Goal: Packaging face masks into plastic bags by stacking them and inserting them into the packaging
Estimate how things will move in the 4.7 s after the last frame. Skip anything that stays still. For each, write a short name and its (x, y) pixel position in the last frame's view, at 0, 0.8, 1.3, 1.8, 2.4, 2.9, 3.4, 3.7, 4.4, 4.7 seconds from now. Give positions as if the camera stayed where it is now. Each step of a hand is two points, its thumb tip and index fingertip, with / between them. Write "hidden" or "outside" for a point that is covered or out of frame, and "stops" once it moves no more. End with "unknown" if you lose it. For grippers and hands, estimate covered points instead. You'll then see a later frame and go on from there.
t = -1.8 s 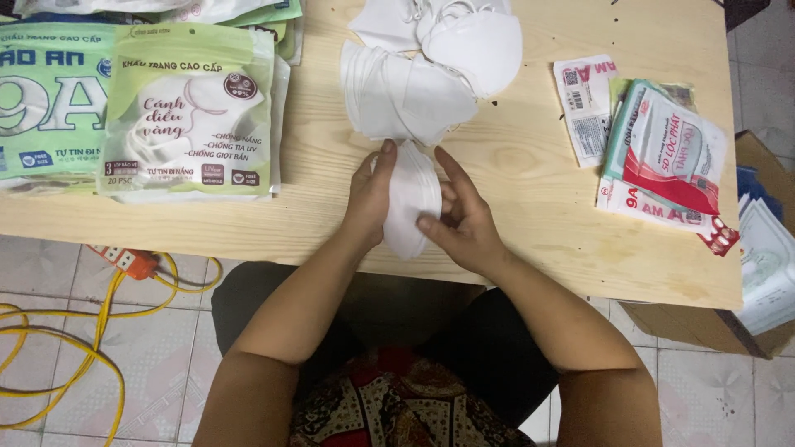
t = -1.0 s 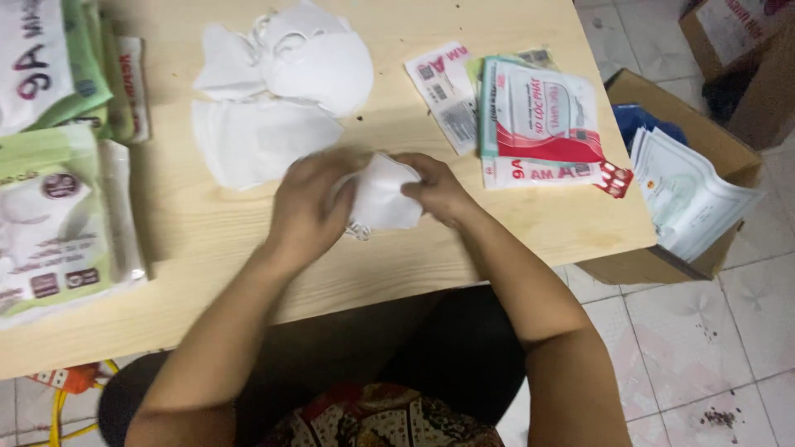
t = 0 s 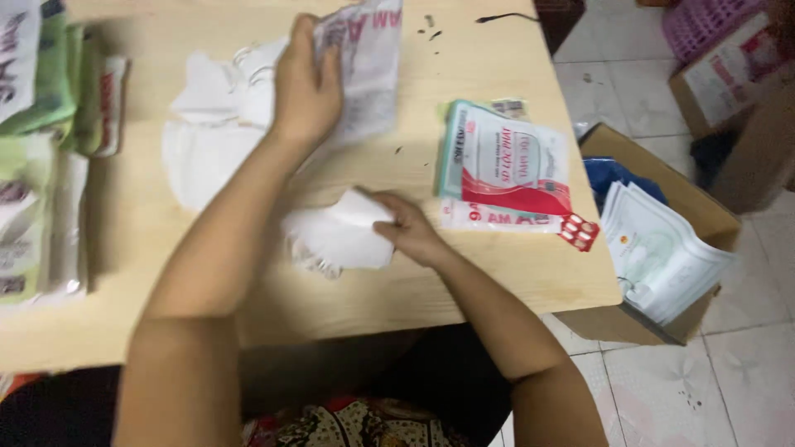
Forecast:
stack of white face masks: (342, 233) (378, 199) (368, 199) (368, 200) (373, 195) (366, 199) (315, 286) (319, 284) (318, 295) (327, 290)
white 9A MASK plastic bag: (360, 72) (255, 286) (271, 271) (171, 292) (245, 284) (253, 265) (237, 274) (231, 280) (229, 286) (245, 278)
left hand: (327, 51)/(316, 35) (281, 277)/(284, 238) (271, 244)/(265, 218) (189, 282)/(197, 277) (299, 324)/(287, 294) (294, 277)/(295, 250) (276, 268)/(272, 245) (276, 288)/(270, 250) (283, 291)/(276, 247) (302, 296)/(305, 251)
right hand: (373, 228)/(365, 197) (402, 201)/(404, 180) (401, 201)/(401, 176) (402, 201)/(403, 177) (405, 202)/(406, 182) (393, 220)/(406, 200) (354, 279)/(338, 257) (349, 276)/(341, 254) (327, 282)/(324, 260) (328, 284)/(329, 280)

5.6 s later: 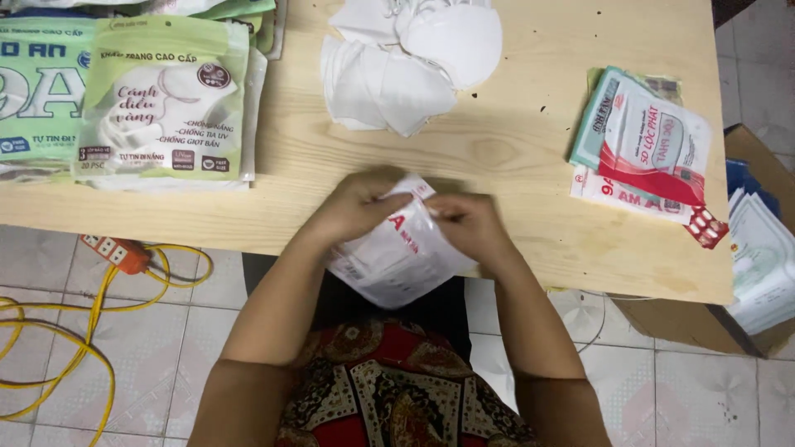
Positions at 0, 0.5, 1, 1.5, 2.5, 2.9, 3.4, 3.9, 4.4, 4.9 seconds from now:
white 9A MASK plastic bag: (395, 246) (410, 228) (413, 221) (417, 215) (414, 169) (264, 135) (31, 109) (57, 104) stops
bunch of white face masks: hidden hidden hidden hidden hidden hidden (388, 90) (388, 90) (403, 86) (358, 126)
left hand: (417, 204)/(416, 194) (382, 191)/(379, 184) (378, 214)/(373, 187) (380, 220)/(380, 213) (392, 259)/(386, 206) (249, 235)/(240, 218) (4, 143)/outside (323, 180)/(329, 155) (338, 92)/(341, 78) (339, 111)/(347, 102)
right hand: (426, 231)/(417, 214) (443, 214)/(455, 199) (451, 205)/(463, 194) (459, 214)/(454, 197) (459, 160)/(464, 149) (479, 162)/(466, 158) (464, 166)/(458, 167) (420, 115)/(426, 86) (462, 84)/(452, 66) (407, 105)/(406, 103)

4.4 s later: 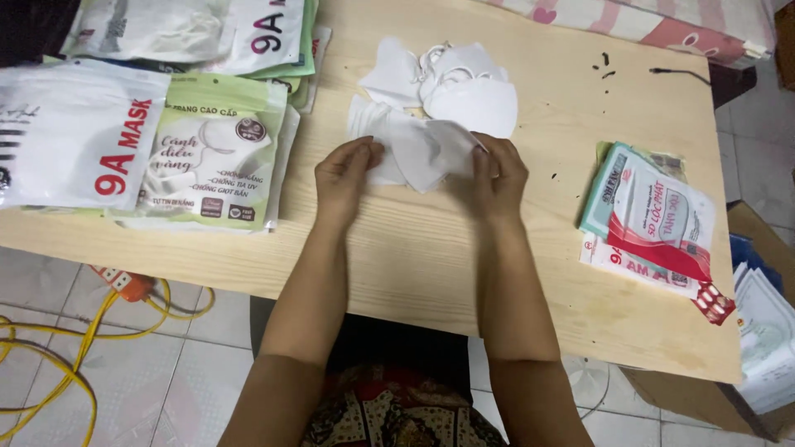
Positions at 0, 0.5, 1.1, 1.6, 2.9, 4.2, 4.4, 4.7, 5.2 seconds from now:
bunch of white face masks: (425, 151) (379, 183) (360, 158) (374, 169) (400, 203) (426, 211) (431, 213) (402, 180) (399, 181)
white face mask: hidden hidden (456, 162) (453, 220) (446, 213) (437, 215) (439, 217) hidden hidden
left hand: (362, 151)/(367, 139) (361, 168)/(369, 160) (323, 143)/(333, 135) (333, 148)/(343, 142) (401, 180)/(413, 179) (410, 184)/(426, 183) (412, 188)/(426, 187) (377, 165)/(385, 158) (373, 157)/(381, 150)
right hand: (480, 153)/(472, 137) (427, 167)/(425, 165) (495, 172)/(502, 148) (451, 215)/(449, 182) (474, 184)/(478, 176) (459, 188)/(458, 183) (456, 188)/(454, 182) (481, 188)/(489, 160) (479, 207)/(480, 181)

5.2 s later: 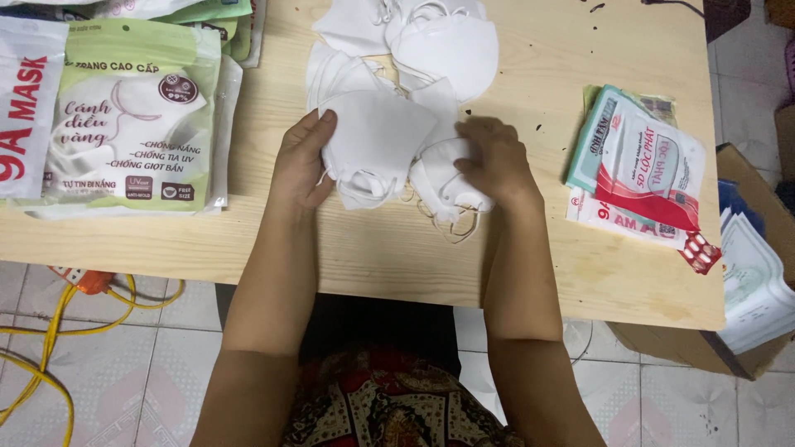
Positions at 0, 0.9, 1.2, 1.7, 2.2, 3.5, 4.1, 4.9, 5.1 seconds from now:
bunch of white face masks: (368, 139) (401, 175) (402, 175) (362, 134) (372, 144) (393, 173) (400, 170) (397, 167) (391, 171)
white face mask: (447, 176) (417, 176) (418, 176) hidden hidden hidden hidden hidden hidden
white face mask: hidden hidden hidden (446, 187) (480, 161) (424, 173) hidden hidden hidden
white face mask: hidden hidden hidden hidden hidden hidden (459, 194) (482, 136) (421, 141)
left hand: (334, 112)/(344, 104) (387, 142)/(402, 137) (387, 142)/(404, 147) (315, 109)/(326, 101) (336, 113)/(348, 107) (374, 137)/(372, 101) (375, 136)/(384, 128) (372, 131)/(379, 123) (359, 124)/(373, 117)
right hand: (460, 164)/(460, 135) (431, 154)/(437, 141) (426, 155)/(432, 145) (447, 180)/(453, 144) (507, 148)/(520, 128) (450, 149)/(459, 136) (454, 136)/(459, 128) (502, 127)/(520, 118) (442, 135)/(456, 127)

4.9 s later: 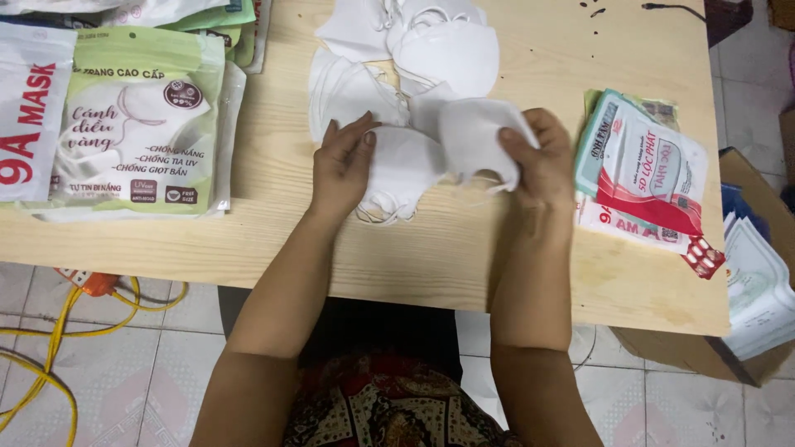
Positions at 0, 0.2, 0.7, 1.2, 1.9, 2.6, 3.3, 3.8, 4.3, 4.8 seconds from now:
bunch of white face masks: (397, 170) (392, 174) (398, 163) (357, 126) (381, 154) (386, 162) (390, 169) (386, 170) (397, 171) (381, 149)
white face mask: (482, 139) (421, 144) (407, 154) hidden hidden hidden hidden hidden hidden hidden
white face mask: hidden hidden hidden (409, 180) (436, 154) (468, 123) (406, 165) (427, 152) (405, 174) hidden
left hand: (372, 135)/(380, 127) (360, 128)/(374, 121) (360, 129)/(372, 117) (308, 111)/(317, 97) (334, 124)/(340, 106) (351, 133)/(362, 120) (356, 136)/(361, 104) (365, 135)/(377, 120) (374, 137)/(385, 123) (342, 122)/(348, 105)
right hand: (502, 130)/(520, 122) (442, 138)/(456, 130) (416, 149)/(431, 144) (429, 135)/(442, 128) (449, 145)/(454, 128) (518, 112)/(528, 104) (432, 146)/(437, 127) (463, 131)/(465, 118) (425, 148)/(424, 138) (448, 153)/(464, 114)

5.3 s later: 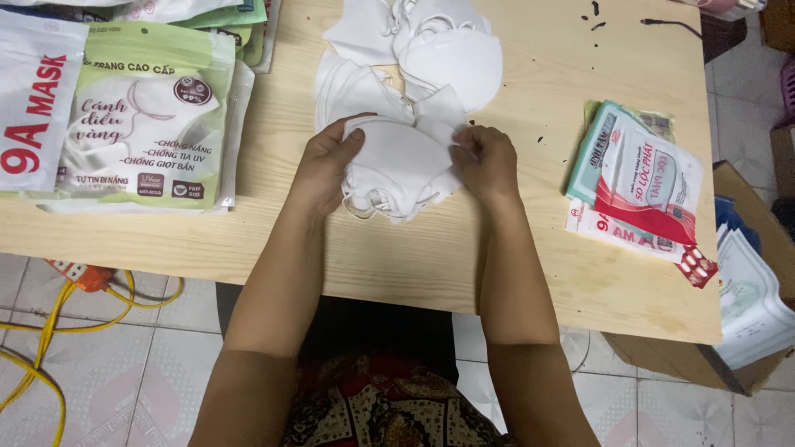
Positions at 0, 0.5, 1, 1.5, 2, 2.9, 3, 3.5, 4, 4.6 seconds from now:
bunch of white face masks: (391, 159) (392, 163) (397, 174) (365, 137) (379, 146) (378, 154) (395, 166) (401, 177) (340, 120) (384, 152)
white face mask: (440, 143) (478, 113) (408, 171) hidden hidden hidden hidden hidden hidden hidden
white face mask: (441, 106) (441, 106) (441, 106) (441, 106) (461, 120) (420, 162) (412, 174) (407, 183) hidden hidden
white face mask: hidden hidden hidden (418, 186) (418, 186) hidden hidden hidden (401, 182) (450, 146)
left hand: (364, 129)/(370, 113) (365, 134)/(373, 118) (374, 133)/(390, 123) (329, 112)/(334, 99) (346, 117)/(349, 101) (360, 128)/(367, 105) (367, 132)/(374, 112) (379, 140)/(399, 127) (306, 102)/(311, 93) (355, 125)/(356, 109)
right hand: (455, 153)/(457, 135) (510, 114)/(511, 108) (418, 156)/(423, 148) (449, 138)/(481, 112) (484, 120)/(492, 110) (461, 145)/(462, 135) (432, 158)/(431, 150) (412, 161)/(418, 163) (406, 163)/(425, 128) (471, 140)/(474, 127)

